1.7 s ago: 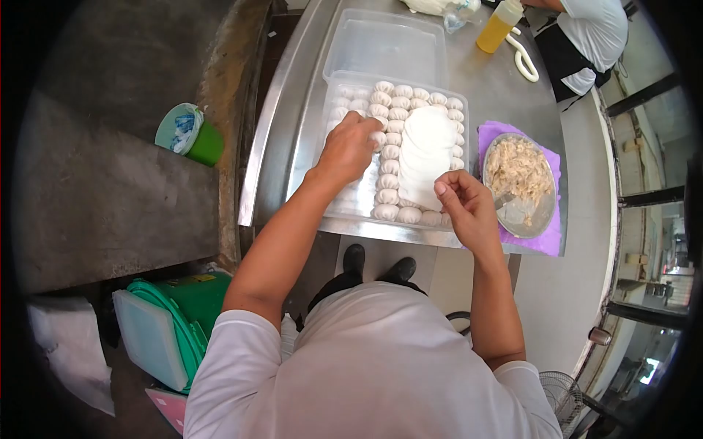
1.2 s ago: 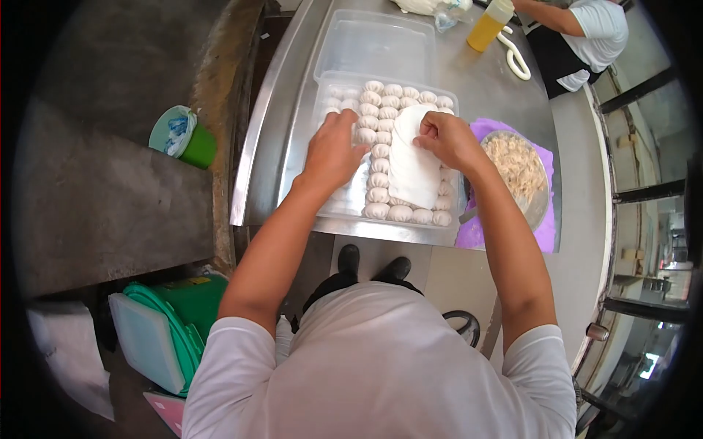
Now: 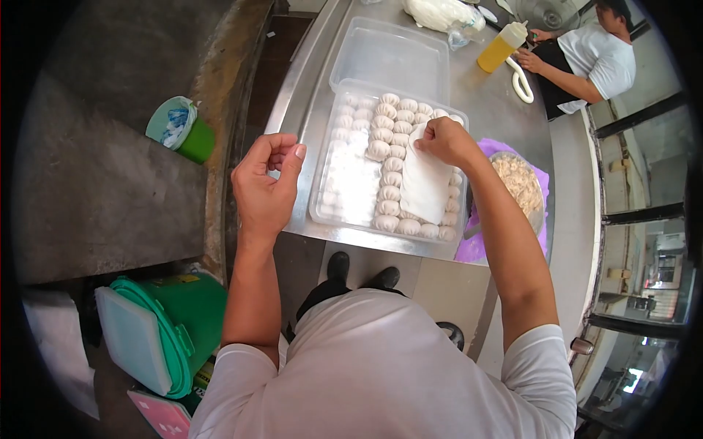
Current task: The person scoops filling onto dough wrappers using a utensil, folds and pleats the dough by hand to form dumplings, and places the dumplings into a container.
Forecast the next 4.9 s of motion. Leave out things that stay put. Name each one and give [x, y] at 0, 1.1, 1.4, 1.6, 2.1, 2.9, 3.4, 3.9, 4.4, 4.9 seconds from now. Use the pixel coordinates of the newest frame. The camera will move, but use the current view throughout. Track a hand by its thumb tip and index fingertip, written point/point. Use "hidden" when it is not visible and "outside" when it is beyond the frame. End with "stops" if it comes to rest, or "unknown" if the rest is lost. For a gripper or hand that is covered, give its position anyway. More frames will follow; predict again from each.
white dough wrapper / dumpling: [424, 148] [432, 150] [426, 148] [427, 150] [431, 145] [517, 222] [520, 275] [529, 274] [530, 264] [532, 258]
flat metal filling spatula: [472, 230] [472, 230] [472, 230] [472, 230] [472, 230] [487, 220] [493, 216] [511, 220] [506, 230] [512, 255]
left hand: [299, 148]/[294, 141] [301, 154]/[297, 146] [303, 154]/[298, 146] [302, 157]/[297, 145] [304, 159]/[299, 147] [522, 219]/[521, 204] [493, 239]/[497, 224] [511, 230]/[520, 222] [508, 233]/[514, 230] [508, 264]/[523, 256]
right hand: [421, 145]/[432, 144] [441, 132]/[437, 129] [430, 143]/[436, 138] [436, 139]/[435, 134] [442, 126]/[449, 125] [540, 216]/[530, 206] [533, 268]/[522, 262] [546, 268]/[534, 262] [545, 260]/[535, 252] [546, 253]/[536, 243]

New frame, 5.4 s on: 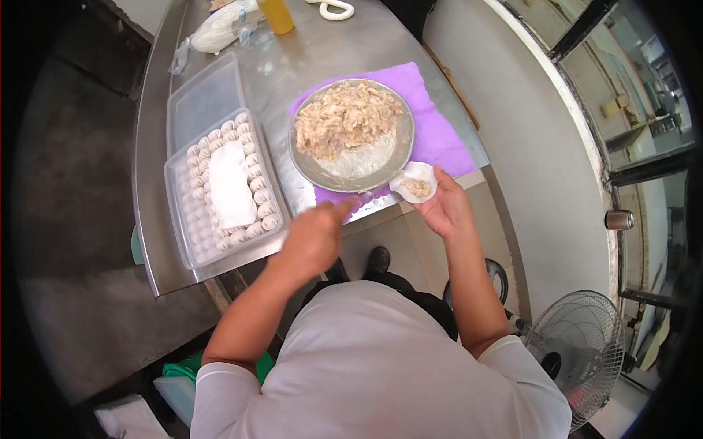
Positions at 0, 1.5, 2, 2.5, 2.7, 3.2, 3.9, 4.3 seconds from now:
white dough wrapper / dumpling: [415, 183] [321, 216] [214, 330] [184, 360] [177, 369] [183, 362] [306, 268] [394, 169]
flat metal filling spatula: [368, 198] [316, 181] stops
left hand: [337, 225]/[354, 203] [289, 210]/[301, 208] [237, 353]/[209, 311] [196, 369]/[173, 352] [194, 377]/[172, 361] [197, 369]/[177, 352] [338, 277]/[315, 247] [413, 193]/[407, 154]
right hand: [438, 166]/[415, 163] [338, 233]/[328, 200] [230, 337]/[215, 296] [201, 366]/[184, 339] [182, 370]/[175, 361] [195, 362]/[184, 358] [344, 263]/[332, 252] [428, 183]/[424, 171]

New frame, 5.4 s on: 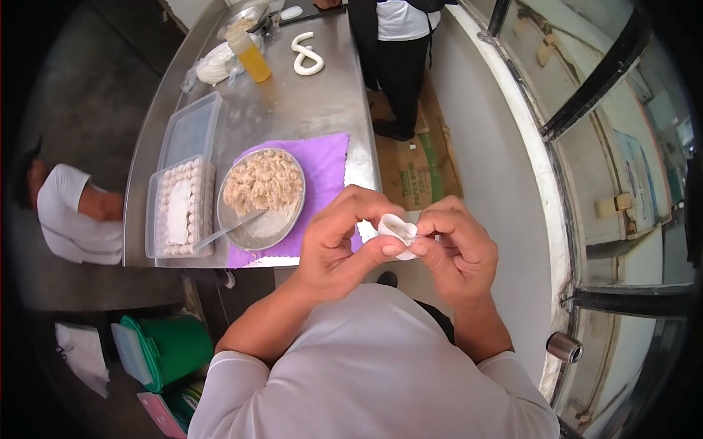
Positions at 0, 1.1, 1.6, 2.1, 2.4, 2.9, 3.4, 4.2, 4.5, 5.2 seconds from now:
white dough wrapper / dumpling: [399, 235] [306, 265] [188, 276] [186, 279] [200, 271] [166, 266] [145, 259] [149, 224] [158, 221] [166, 216]
left hand: [403, 246]/[400, 223] [292, 264]/[292, 254] [178, 270]/[181, 266] [176, 272]/[190, 273] [188, 273]/[197, 254] [157, 272]/[161, 257] [136, 265]/[138, 250] [148, 229]/[145, 219] [156, 226]/[154, 217] [165, 223]/[158, 210]
right hand: [411, 244]/[415, 227] [305, 260]/[312, 252] [181, 273]/[184, 269] [185, 288]/[178, 278] [190, 268]/[198, 266] [162, 259]/[172, 267] [143, 251]/[149, 260] [150, 221]/[149, 217] [167, 217]/[165, 213] [173, 194]/[176, 190]

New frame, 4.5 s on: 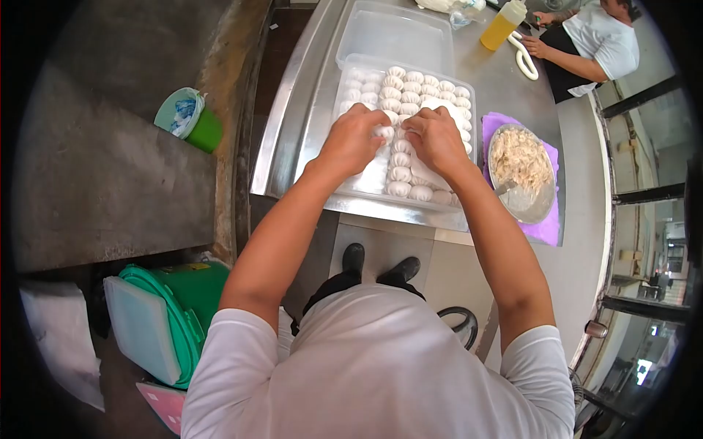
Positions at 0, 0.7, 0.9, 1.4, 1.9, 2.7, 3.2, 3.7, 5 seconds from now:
white dough wrapper / dumpling: hidden hidden [436, 126] [434, 124] [434, 123] [504, 183] [549, 248] [552, 254] [550, 235]
flat metal filling spatula: [503, 189] [503, 189] [503, 189] [503, 189] [503, 189] [503, 189] [503, 189] [550, 184] [529, 187]
left hand: [381, 139]/[385, 124] [388, 141]/[380, 115] [383, 143]/[370, 110] [362, 150]/[356, 136] [362, 150]/[356, 138] [492, 166]/[487, 149] [553, 261]/[562, 244] [545, 196]/[549, 187] [526, 195]/[533, 189]
right hand: [412, 137]/[406, 127] [460, 117]/[462, 114] [441, 130]/[448, 129] [438, 128]/[440, 124] [438, 117]/[444, 114] [527, 165]/[519, 157] [562, 231]/[542, 225] [565, 248]/[553, 242] [563, 230]/[553, 223]

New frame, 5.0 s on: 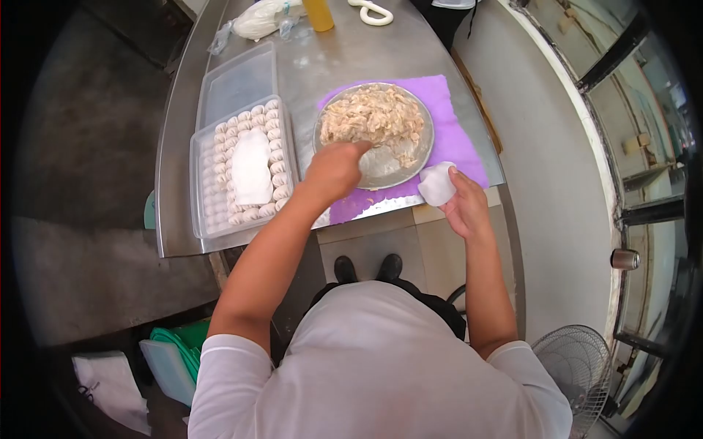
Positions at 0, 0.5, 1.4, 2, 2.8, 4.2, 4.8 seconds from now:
white dough wrapper / dumpling: [437, 183] [431, 183] [433, 184] [442, 190] [428, 188] [338, 212] [226, 305]
flat metal filling spatula: [375, 145] [373, 169] [404, 184] [390, 150] [396, 190] [330, 178] [330, 178]
left hand: [347, 162]/[367, 148] [342, 182]/[359, 172] [365, 196]/[383, 185] [361, 164]/[377, 150] [360, 209]/[378, 192] [317, 205]/[322, 201] [246, 329]/[227, 287]
right hand: [455, 168]/[438, 167] [447, 168]/[431, 167] [454, 160]/[431, 165] [462, 171]/[443, 170] [448, 167]/[426, 168] [345, 237]/[338, 202] [244, 318]/[237, 278]

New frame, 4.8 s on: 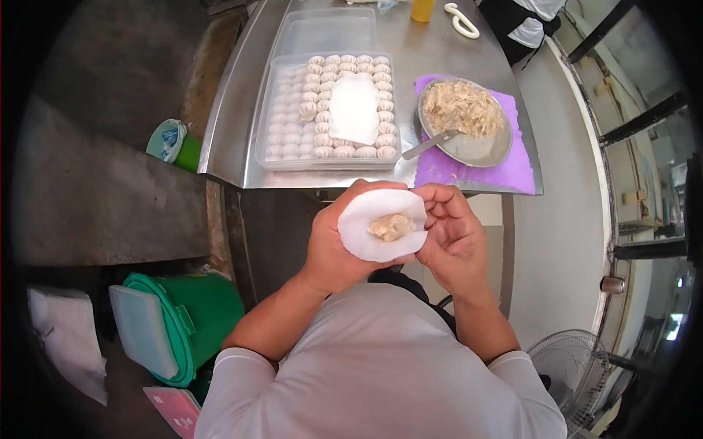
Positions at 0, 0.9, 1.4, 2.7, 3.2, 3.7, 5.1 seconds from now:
white dough wrapper / dumpling: [383, 225] [330, 267] [327, 275] [341, 268] [362, 251] [410, 219] [353, 130]
left hand: [413, 256]/[402, 200] [352, 289]/[346, 241] [355, 300]/[355, 263] [343, 289]/[342, 250] [362, 272]/[361, 235] [399, 219]/[396, 192] [354, 134]/[355, 113]
right hand: [410, 243]/[416, 191] [371, 276]/[371, 258] [366, 284]/[364, 269] [356, 280]/[354, 264] [378, 257]/[380, 242] [422, 225]/[424, 210] [368, 120]/[371, 139]

